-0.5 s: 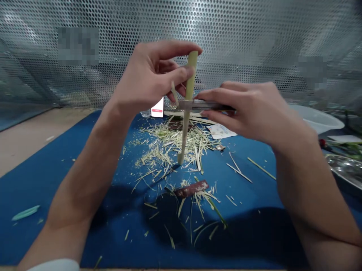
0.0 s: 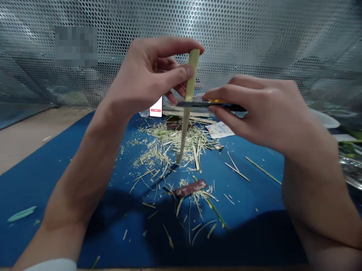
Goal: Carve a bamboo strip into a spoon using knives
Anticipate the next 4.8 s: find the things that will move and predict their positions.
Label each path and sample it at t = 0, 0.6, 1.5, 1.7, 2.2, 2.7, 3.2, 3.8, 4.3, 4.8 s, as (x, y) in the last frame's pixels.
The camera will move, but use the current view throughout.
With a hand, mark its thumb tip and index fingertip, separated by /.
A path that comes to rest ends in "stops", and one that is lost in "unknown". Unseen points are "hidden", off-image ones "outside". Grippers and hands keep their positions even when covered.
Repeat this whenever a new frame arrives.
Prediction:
pale green bamboo strip: (187, 108) (189, 108) (186, 108) (187, 108) (187, 105) (186, 105) (192, 104) (193, 105) (199, 106) (193, 103)
black and yellow utility knife: (218, 105) (218, 98) (202, 124) (201, 124) (207, 116) (207, 116) (215, 107) (219, 103) (224, 104) (211, 109)
left hand: (195, 75)/(208, 52) (198, 64)/(210, 50) (195, 65)/(205, 54) (193, 64)/(203, 54) (193, 64)/(204, 53) (191, 65)/(201, 54) (200, 64)/(212, 51) (203, 64)/(214, 51) (207, 67)/(223, 54) (199, 64)/(212, 53)
right hand: (216, 110)/(204, 100) (217, 102)/(210, 91) (202, 125)/(197, 121) (200, 127)/(195, 123) (206, 121)/(198, 115) (201, 124)/(198, 119) (207, 113)/(205, 110) (211, 108)/(211, 107) (217, 109)/(215, 111) (204, 118)/(200, 115)

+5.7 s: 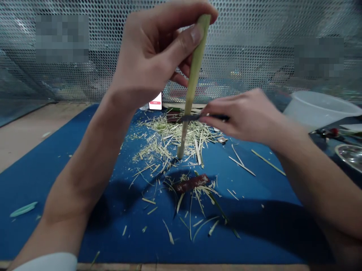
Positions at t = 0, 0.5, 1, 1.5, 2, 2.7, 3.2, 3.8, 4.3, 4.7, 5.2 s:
black and yellow utility knife: (208, 117) (203, 120) (217, 103) (209, 114) (212, 110) (208, 118) (209, 114) (213, 111) (217, 100) (207, 102) (207, 103)
left hand: (199, 34)/(217, 18) (195, 33)/(211, 21) (204, 28)/(222, 18) (191, 34)/(208, 22) (193, 38)/(212, 18) (203, 53)/(200, 59) (207, 52)/(203, 59) (205, 54)/(201, 59) (208, 52)/(212, 54) (203, 52)/(201, 61) (204, 55)/(203, 62)
right hand: (203, 120)/(202, 119) (200, 120)/(198, 119) (210, 108)/(206, 105) (200, 120)/(198, 119) (204, 116)/(205, 115) (201, 122)/(200, 122) (203, 118)/(202, 119) (207, 115)/(204, 114) (208, 103)/(210, 104) (196, 102)/(203, 105) (198, 106)/(201, 107)

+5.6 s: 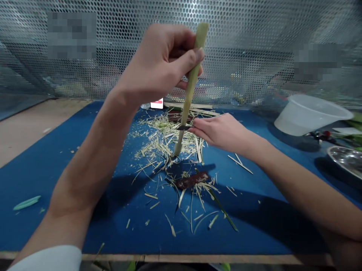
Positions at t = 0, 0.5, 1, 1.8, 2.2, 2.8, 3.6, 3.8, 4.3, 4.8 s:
black and yellow utility knife: (198, 129) (197, 127) (202, 116) (196, 133) (199, 124) (200, 121) (192, 145) (198, 129) (198, 127) (199, 123)
left hand: (206, 57)/(205, 63) (207, 56)/(204, 62) (208, 56)/(206, 64) (208, 57)/(207, 61) (207, 59)/(205, 62) (205, 59)/(203, 62) (204, 57)/(204, 63) (204, 69)/(205, 69) stops
right hand: (191, 130)/(198, 131) (190, 127)/(196, 129) (194, 119)/(197, 122) (189, 134)/(195, 136) (192, 127)/(198, 131) (192, 122)/(197, 127) (186, 145)/(193, 148) (190, 131)/(197, 134) (191, 127)/(198, 132) (191, 124)/(197, 129)

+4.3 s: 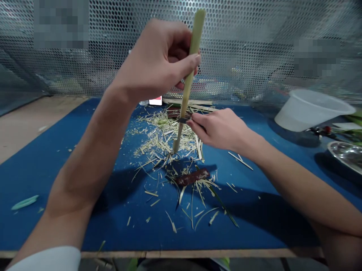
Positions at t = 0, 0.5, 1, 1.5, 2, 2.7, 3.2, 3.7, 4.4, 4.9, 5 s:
pale green bamboo strip: (188, 84) (188, 83) (190, 86) (191, 85) (192, 84) (194, 84) (193, 85) (193, 84) (196, 85) (192, 85) (191, 85)
black and yellow utility knife: (198, 123) (199, 118) (199, 123) (202, 116) (202, 115) (202, 121) (199, 125) (199, 125) (201, 135) (196, 131) (192, 136)
left hand: (203, 61)/(203, 61) (204, 60)/(204, 61) (202, 84)/(200, 90) (200, 85)/(200, 87) (200, 88)/(200, 91) (201, 89)/(200, 93) (200, 87)/(200, 90) (202, 88)/(200, 89) (205, 88)/(203, 89) (202, 85)/(199, 87) (201, 85)/(199, 86)
right hand: (190, 123)/(198, 128) (191, 120)/(197, 125) (190, 123)/(197, 128) (196, 114)/(201, 119) (194, 115)/(197, 119) (194, 120)/(200, 125) (192, 124)/(199, 127) (192, 125)/(199, 128) (190, 136)/(203, 144) (188, 130)/(196, 134) (187, 133)/(195, 137)

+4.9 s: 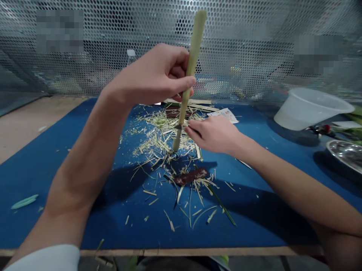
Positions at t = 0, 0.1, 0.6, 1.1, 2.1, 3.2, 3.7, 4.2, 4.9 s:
pale green bamboo strip: (188, 84) (187, 85) (187, 83) (190, 83) (188, 83) (173, 134) (176, 136) (173, 135) (173, 134)
black and yellow utility knife: (193, 130) (190, 136) (193, 131) (197, 126) (191, 136) (205, 120) (191, 130) (190, 136) (190, 134)
left hand: (198, 85)/(195, 87) (197, 85)/(195, 86) (195, 85)/(193, 86) (198, 85)/(196, 87) (196, 84)/(194, 86) (188, 129)/(187, 132) (186, 135)/(183, 132) (185, 132)/(181, 133) (185, 131)/(179, 137)
right hand: (185, 130)/(194, 134) (185, 132)/(193, 136) (185, 132)/(193, 136) (189, 126)/(195, 131) (182, 138)/(188, 137) (202, 121)/(197, 111) (188, 134)/(186, 125) (185, 137)/(187, 134) (186, 134)/(189, 132)

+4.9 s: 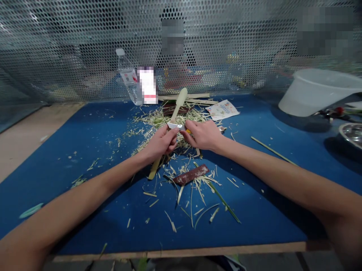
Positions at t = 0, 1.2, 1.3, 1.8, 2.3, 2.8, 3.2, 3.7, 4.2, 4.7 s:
pale green bamboo strip: (169, 133) (169, 138) (168, 139) (169, 140) (167, 139) (168, 140) (167, 140) (168, 139) (167, 139) (165, 140)
left hand: (180, 129)/(175, 136) (178, 134)/(175, 132) (179, 135)/(174, 133) (181, 132)/(182, 132) (179, 130)/(180, 130) (178, 129)/(173, 139) (176, 128)/(172, 138) (180, 128)/(172, 139) (177, 128)/(176, 130) (177, 127)/(177, 129)
right hand: (182, 132)/(187, 129) (182, 128)/(181, 124) (179, 132)/(180, 129) stops

